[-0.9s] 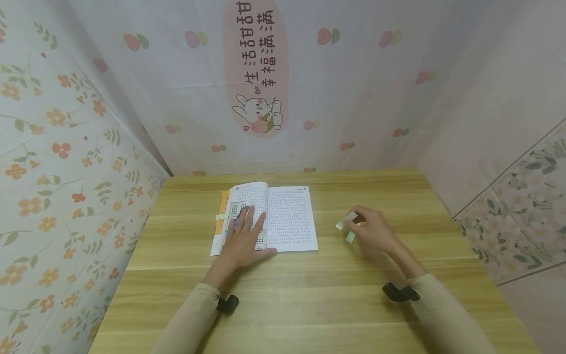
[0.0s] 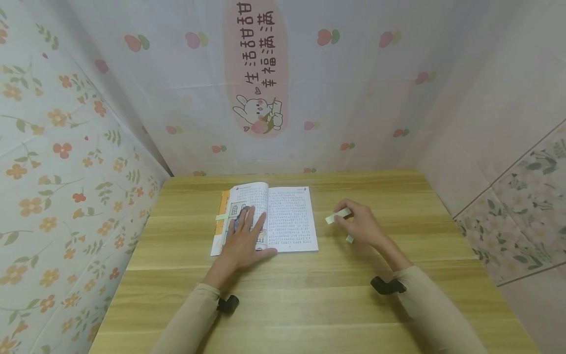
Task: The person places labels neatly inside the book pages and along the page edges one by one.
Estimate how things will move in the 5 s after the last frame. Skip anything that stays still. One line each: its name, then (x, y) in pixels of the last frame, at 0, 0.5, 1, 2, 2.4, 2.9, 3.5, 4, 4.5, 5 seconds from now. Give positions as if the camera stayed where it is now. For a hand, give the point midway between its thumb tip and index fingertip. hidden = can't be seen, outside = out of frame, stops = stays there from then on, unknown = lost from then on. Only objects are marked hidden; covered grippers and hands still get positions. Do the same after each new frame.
pale green sticky label: (337, 215) (331, 213) (326, 213) (319, 212) (317, 212) (315, 212) (313, 210) stops
right hand: (339, 216) (332, 214) (326, 214) (319, 214) (318, 214) (315, 215) stops

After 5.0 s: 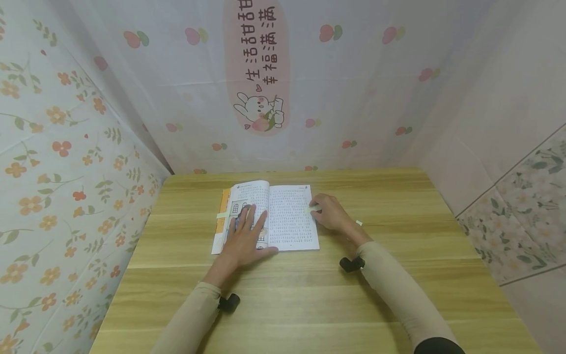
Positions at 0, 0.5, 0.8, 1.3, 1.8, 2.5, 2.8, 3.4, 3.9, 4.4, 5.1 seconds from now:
right hand: (315, 210) (315, 210) (315, 210) (314, 212) (311, 219) (309, 221) (308, 221) (306, 221) (309, 221) (312, 221) (316, 220)

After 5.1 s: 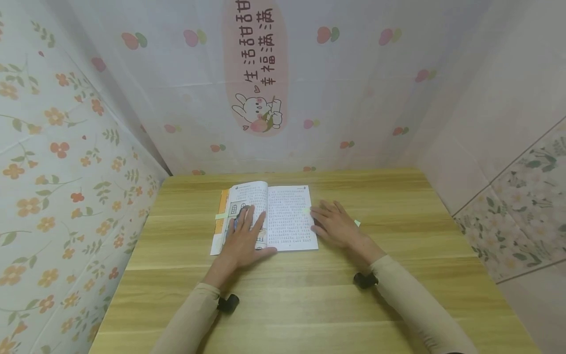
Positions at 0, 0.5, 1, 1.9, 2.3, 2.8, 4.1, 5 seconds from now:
right hand: (315, 220) (316, 222) (313, 238) (311, 244) (311, 243) (316, 246) (311, 235) (298, 229)

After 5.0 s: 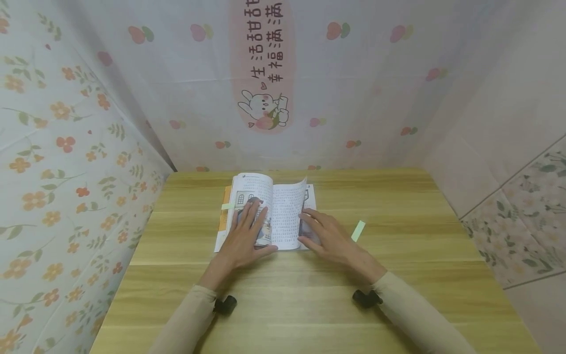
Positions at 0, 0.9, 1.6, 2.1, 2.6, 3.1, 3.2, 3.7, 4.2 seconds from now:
right hand: (303, 229) (286, 228) (275, 234) (270, 236) (268, 240) (267, 244) (268, 245) (271, 247) (283, 244)

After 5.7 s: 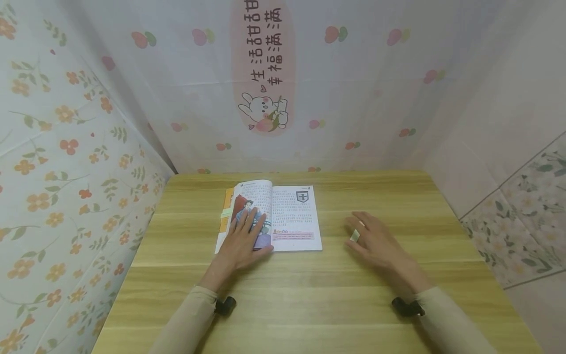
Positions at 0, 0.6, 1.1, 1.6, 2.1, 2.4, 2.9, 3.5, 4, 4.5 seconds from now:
right hand: (350, 231) (359, 231) (359, 232) (359, 233) (359, 234) (358, 233) (359, 230) (363, 222) (363, 227) (364, 227)

